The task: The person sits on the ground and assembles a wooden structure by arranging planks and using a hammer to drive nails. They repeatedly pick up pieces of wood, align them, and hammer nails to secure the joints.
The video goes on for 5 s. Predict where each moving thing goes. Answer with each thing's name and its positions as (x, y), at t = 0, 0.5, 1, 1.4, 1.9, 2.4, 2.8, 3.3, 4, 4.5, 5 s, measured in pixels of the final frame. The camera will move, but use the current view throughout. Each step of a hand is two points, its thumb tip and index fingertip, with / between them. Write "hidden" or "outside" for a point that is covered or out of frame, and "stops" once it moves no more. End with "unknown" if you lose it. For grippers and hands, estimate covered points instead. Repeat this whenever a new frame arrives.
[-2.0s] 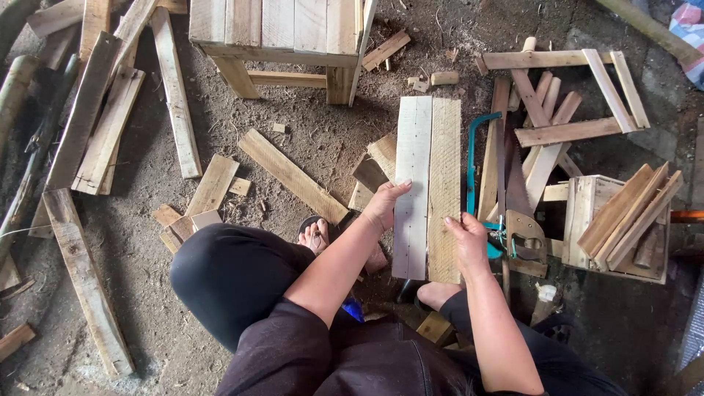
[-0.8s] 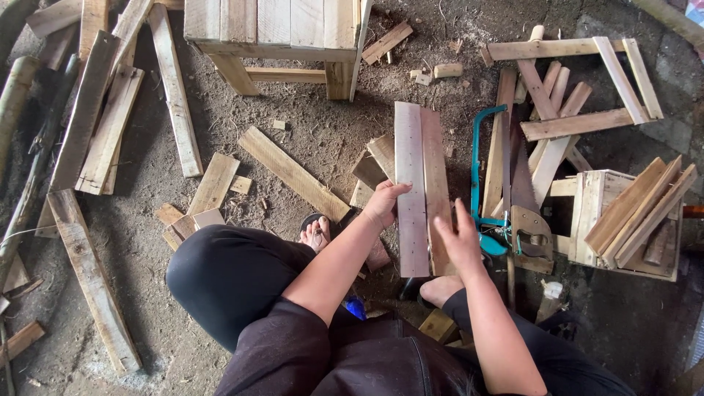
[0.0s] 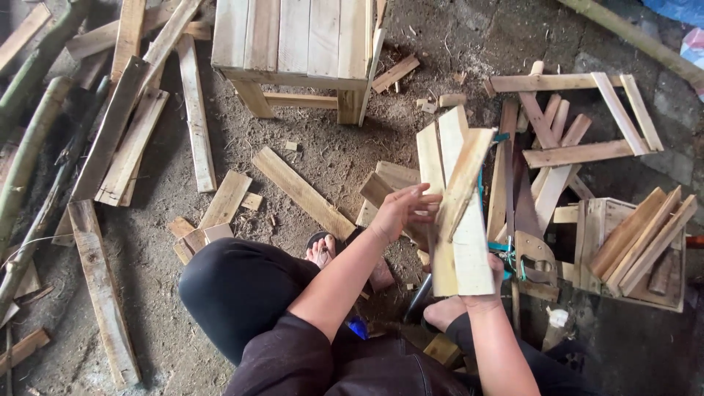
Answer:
two-plank panel with diagonal brace: (458, 204) (443, 206) (419, 200) (438, 202) (439, 197) (399, 193) (388, 174) stops
claw hammer with black handle: (420, 294) (420, 294) (420, 294) (420, 294) (420, 294) (420, 294) (420, 294) (420, 294) (426, 282) (450, 262) (410, 219)
brown wooden plank: (380, 191) (380, 191) (380, 191) (389, 207) (384, 211) (361, 225) stops
left hand: (418, 189)/(428, 183) (417, 205)/(415, 195) (397, 203)/(396, 193) (374, 195)/(376, 201) (354, 201)/(354, 202) (332, 193)/(322, 181) (360, 176)/(370, 181) (363, 209)/(360, 207) (367, 207)/(376, 196) (384, 195)/(384, 179) (381, 197)/(380, 181)
right hand: (476, 254)/(449, 233) (480, 256)/(467, 244) (449, 251)/(450, 242) (464, 253)/(469, 241) (470, 239)/(474, 230) (441, 217)/(440, 207) (416, 206)/(406, 198) (418, 212)/(406, 200) (415, 279)/(430, 286) (436, 255)/(450, 259) (405, 219)/(417, 203)

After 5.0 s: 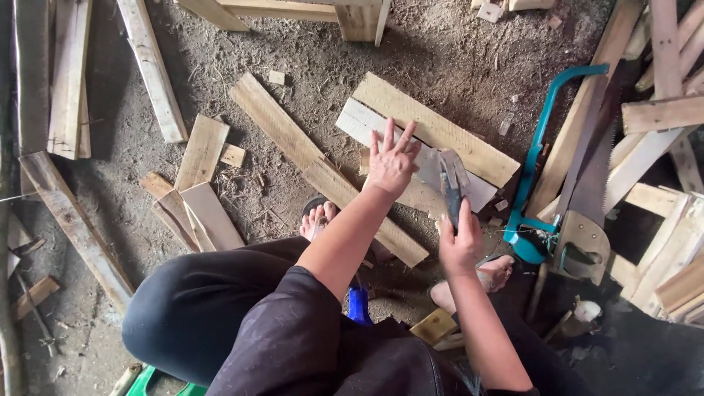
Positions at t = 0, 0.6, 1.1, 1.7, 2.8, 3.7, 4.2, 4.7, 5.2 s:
two-plank panel with diagonal brace: (426, 143) (426, 143) (426, 143) (426, 143) (426, 143) (426, 143) (423, 148) (425, 147) (443, 139)
claw hammer with black handle: (453, 198) (451, 188) (459, 186) (467, 184) (485, 205) (510, 206) (474, 233) stops
left hand: (417, 170)/(419, 145) (418, 170)/(420, 145) (419, 171)/(421, 145) (418, 169)/(420, 143) (421, 150)/(448, 131) (390, 124)/(392, 96) (352, 176)/(346, 180) (360, 152)/(360, 152) (364, 138)/(366, 137)
right hand: (444, 215)/(464, 198) (443, 212)/(459, 191) (448, 212)/(469, 193) (456, 208)/(476, 191) (479, 219)/(491, 214) (511, 204)/(518, 210) (487, 141)/(489, 134) (474, 160)/(483, 138) (493, 187)/(503, 143)

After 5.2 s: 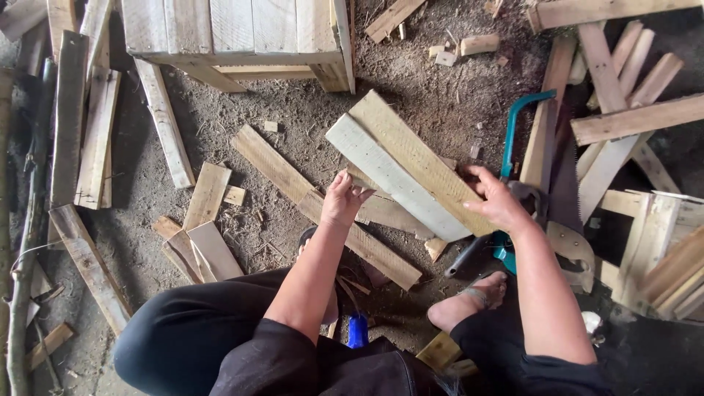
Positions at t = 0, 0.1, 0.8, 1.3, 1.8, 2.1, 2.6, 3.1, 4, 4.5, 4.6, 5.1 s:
two-plank panel with diagonal brace: (412, 168) (420, 177) (399, 307) (398, 318) (415, 252) (414, 236) (413, 211) (415, 207) (412, 204) (411, 204) (407, 207) (414, 203)
left hand: (346, 174)/(348, 172) (349, 175)/(352, 170) (325, 287)/(382, 244) (315, 273)/(368, 233) (277, 234)/(326, 194) (304, 197)/(326, 189) (332, 192)/(330, 193) (337, 188)/(335, 193) (335, 181)/(335, 187) (334, 182)/(335, 189) (330, 183)/(330, 191) (337, 178)/(336, 174)
right hand: (467, 208)/(471, 167) (478, 224)/(473, 190) (478, 336)/(475, 325) (537, 340)/(616, 318) (522, 257)/(538, 250) (490, 228)/(502, 217) (482, 193)/(486, 186) (487, 195)/(489, 193) (486, 201)/(483, 203) (479, 202)/(482, 209) (472, 207)/(473, 213) (488, 207)/(486, 205)

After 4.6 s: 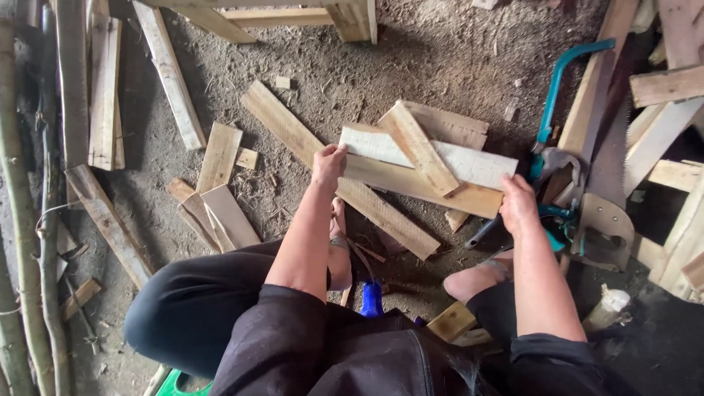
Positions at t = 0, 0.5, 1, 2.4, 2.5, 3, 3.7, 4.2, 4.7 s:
brown wooden plank: (381, 213) (381, 213) (380, 203) (347, 252) (352, 263) (442, 267) (392, 255) (422, 281) (428, 258)
left hand: (345, 144)/(345, 153) (352, 138)/(351, 134) (322, 166)/(316, 169) (246, 222)/(287, 208) (231, 238)/(268, 227) (333, 237)/(341, 227) (357, 263)/(357, 241) (399, 294)/(408, 263) (408, 257)/(417, 240)
right hand: (499, 168)/(500, 175) (517, 170)/(515, 167) (506, 183)/(506, 180) (384, 346)/(397, 316) (410, 352)/(454, 308) (557, 325)/(563, 320) (442, 287)/(444, 277) (542, 265)/(517, 263) (564, 278)/(569, 272)

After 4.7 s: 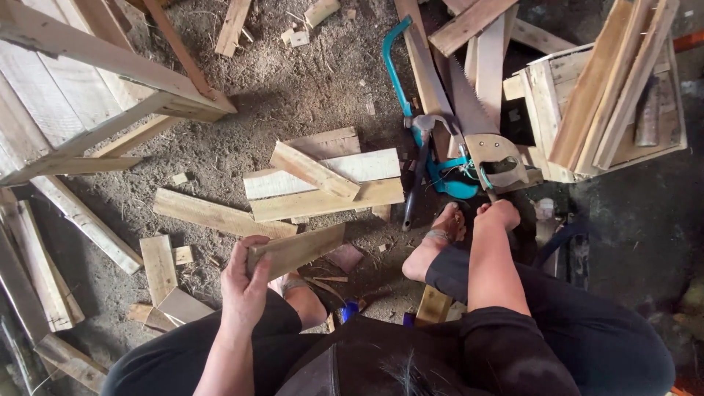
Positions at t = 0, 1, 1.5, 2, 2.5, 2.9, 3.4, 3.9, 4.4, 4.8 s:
brown wooden plank: (297, 251) (190, 316) (243, 278) (256, 265) (268, 259) (271, 260) (272, 258) (277, 255) (277, 249) (276, 257)
reddish-brown sandpaper piece: (344, 257) (344, 257) (361, 244) (377, 231) (322, 219) (329, 238) (334, 222) (336, 220) (279, 292) (326, 225)
left hand: (267, 259)/(267, 242) (155, 332)/(142, 309) (213, 303)/(202, 280) (224, 288)/(216, 270) (238, 269)/(241, 260) (221, 271)/(242, 261) (222, 272)/(237, 261) (240, 276)/(245, 256) (213, 266)/(242, 242) (211, 269)/(241, 252)
right hand: (490, 204)/(490, 197) (355, 260)/(345, 262) (339, 262)/(317, 258) (361, 255)/(360, 241) (319, 242)/(326, 234) (318, 230)/(329, 228) (333, 230)/(326, 221) (346, 236)/(330, 209) (293, 310)/(280, 290) (318, 222)/(322, 232)

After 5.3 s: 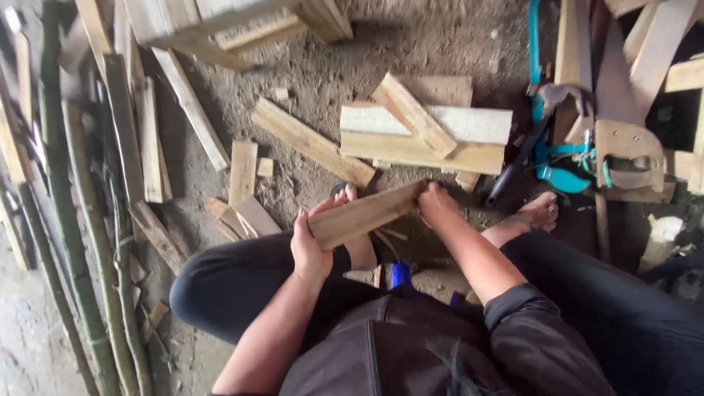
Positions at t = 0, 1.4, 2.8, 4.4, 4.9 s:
reddish-brown sandpaper piece: (422, 192) (374, 209) (410, 194) (329, 244) (400, 204)
left hand: (300, 209)/(329, 198) (321, 212)/(335, 227) (323, 212)/(350, 198) (315, 203)/(332, 184) (314, 199)/(332, 181)
right hand: (421, 223)/(434, 202) (390, 226)/(371, 201) (413, 214)/(415, 208) (353, 249)/(342, 231) (402, 225)/(402, 217)

